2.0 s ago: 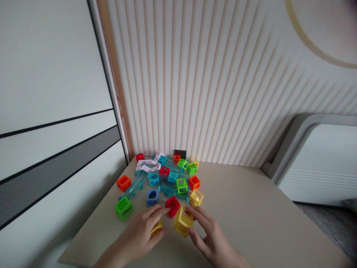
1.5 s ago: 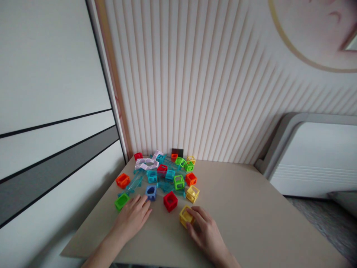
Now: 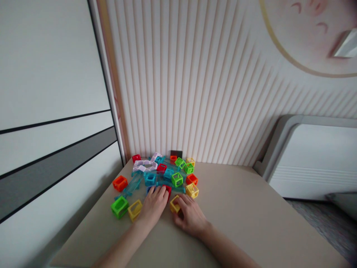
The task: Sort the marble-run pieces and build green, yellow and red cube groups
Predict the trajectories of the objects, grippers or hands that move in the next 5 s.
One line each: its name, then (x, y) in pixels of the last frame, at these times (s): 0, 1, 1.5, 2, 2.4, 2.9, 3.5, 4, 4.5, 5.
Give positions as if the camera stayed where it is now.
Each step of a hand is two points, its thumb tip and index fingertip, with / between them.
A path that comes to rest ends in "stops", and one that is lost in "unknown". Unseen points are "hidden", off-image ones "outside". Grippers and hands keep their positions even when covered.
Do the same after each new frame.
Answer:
yellow cube: (175, 204) (174, 196) (174, 193) stops
left hand: (163, 195)/(167, 193) (183, 204)/(187, 193) (192, 235)/(194, 202) (189, 220)/(198, 204) stops
right hand: (177, 214)/(173, 206) (179, 204)/(176, 194) (181, 220)/(180, 196) (182, 214)/(177, 200) stops

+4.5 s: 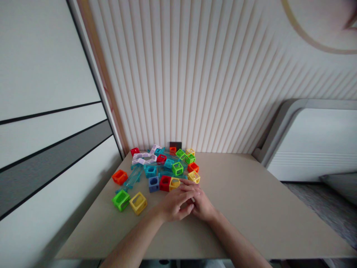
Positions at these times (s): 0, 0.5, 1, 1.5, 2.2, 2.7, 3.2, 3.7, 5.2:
lilac and white snake puzzle: (145, 157) (145, 157) (145, 157) (145, 157) (145, 157) (145, 157) (146, 156) (145, 152) (194, 177)
left hand: (191, 206)/(201, 194) (191, 206)/(201, 194) (191, 205)/(201, 193) (191, 205)/(201, 194) (192, 207)/(200, 191) (142, 153)/(141, 152) (139, 156)/(137, 160) (138, 149)/(137, 152) (185, 180)/(187, 184)
right hand: (185, 201)/(177, 190) (185, 202)/(177, 190) (185, 202)/(177, 191) (186, 201)/(178, 190) (185, 201)/(178, 190) (192, 190)/(186, 182) (191, 190)/(184, 184) (190, 192)/(182, 188) (201, 174)/(195, 178)

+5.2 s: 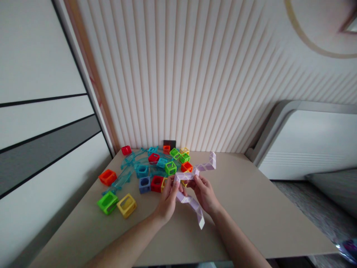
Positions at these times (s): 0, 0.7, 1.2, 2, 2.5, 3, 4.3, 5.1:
lilac and white snake puzzle: (187, 178) (187, 182) (185, 180) (188, 186) (186, 185) (181, 197) (184, 201) (176, 200)
left hand: (177, 181)/(180, 186) (176, 179)/(180, 179) (176, 178)/(179, 186) (185, 185)/(188, 196) (185, 184)/(186, 192) (188, 187)/(195, 186) (194, 196)/(195, 186) (183, 180)/(185, 188)
right hand: (194, 175)/(188, 179) (192, 188)/(188, 178) (192, 182)/(188, 178) (198, 177)/(195, 165) (200, 175)/(191, 169) (191, 180)/(183, 179) (192, 178)/(190, 186) (190, 177)/(188, 183)

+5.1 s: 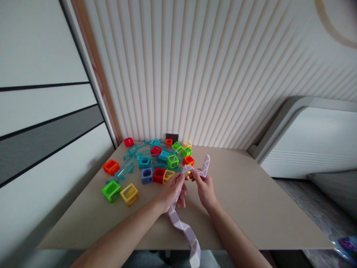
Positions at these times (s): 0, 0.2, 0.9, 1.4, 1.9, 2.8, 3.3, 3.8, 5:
lilac and white snake puzzle: (178, 191) (177, 193) (175, 193) (176, 196) (175, 195) (174, 192) (177, 197) (178, 199) (184, 199)
left hand: (185, 173)/(187, 180) (184, 173)/(186, 182) (182, 175)/(185, 191) (185, 176)/(189, 192) (182, 172)/(188, 185) (183, 173)/(188, 182) (189, 180)/(193, 181) (190, 182)/(196, 182) (188, 184)/(195, 203)
right hand: (193, 170)/(190, 176) (193, 171)/(190, 175) (199, 172)/(193, 174) (197, 173)/(192, 170) (192, 175)/(190, 175) (203, 168)/(200, 158) (202, 165)/(197, 171) (204, 167)/(200, 170) (201, 168)/(195, 166)

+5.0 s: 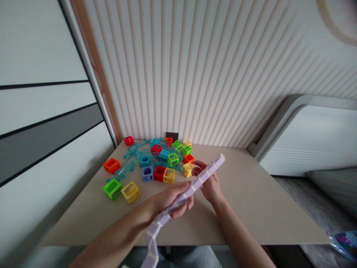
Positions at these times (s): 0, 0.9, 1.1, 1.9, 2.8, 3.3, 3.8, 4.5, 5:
lilac and white snake puzzle: (184, 196) (163, 172) (163, 171) (176, 156) (187, 154) (169, 161) (165, 157) (164, 152) (164, 152)
left hand: (188, 181)/(196, 200) (163, 159)/(164, 157) (166, 160)/(163, 158) (183, 173)/(179, 170) (183, 171)/(186, 170) (177, 175)/(178, 166) (173, 164)/(170, 160) (182, 170)/(178, 163) (182, 169)/(179, 163)
right hand: (201, 166)/(195, 164) (181, 203)/(170, 192) (179, 210)/(170, 200) (182, 185)/(179, 177) (186, 181)/(181, 190) (192, 180)/(184, 194) (194, 174)/(179, 186) (189, 179)/(183, 189) (185, 181)/(182, 187)

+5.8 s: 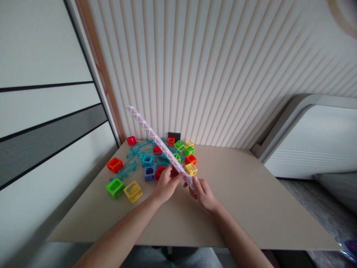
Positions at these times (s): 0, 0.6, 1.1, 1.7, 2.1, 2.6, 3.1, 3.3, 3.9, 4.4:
lilac and white snake puzzle: (166, 151) (177, 161) (177, 160) (173, 155) (173, 155) (160, 155) (160, 155) (160, 156) (162, 152) (163, 151)
left hand: (185, 172)/(183, 167) (185, 169)/(182, 173) (181, 169)/(181, 172) (176, 166)/(180, 168) (187, 176)/(182, 168) (180, 170)/(174, 163) (183, 171)/(177, 165) (183, 171)/(177, 165) (183, 170)/(177, 167) (182, 168)/(176, 166)
right hand: (194, 176)/(184, 189) (184, 188)/(185, 191) (182, 192)/(186, 191) (185, 190)/(184, 193) (188, 189)/(182, 193) (193, 170)/(187, 172) (194, 175)/(190, 170) (194, 175)/(191, 168) (193, 178)/(193, 168) (191, 183)/(189, 178)

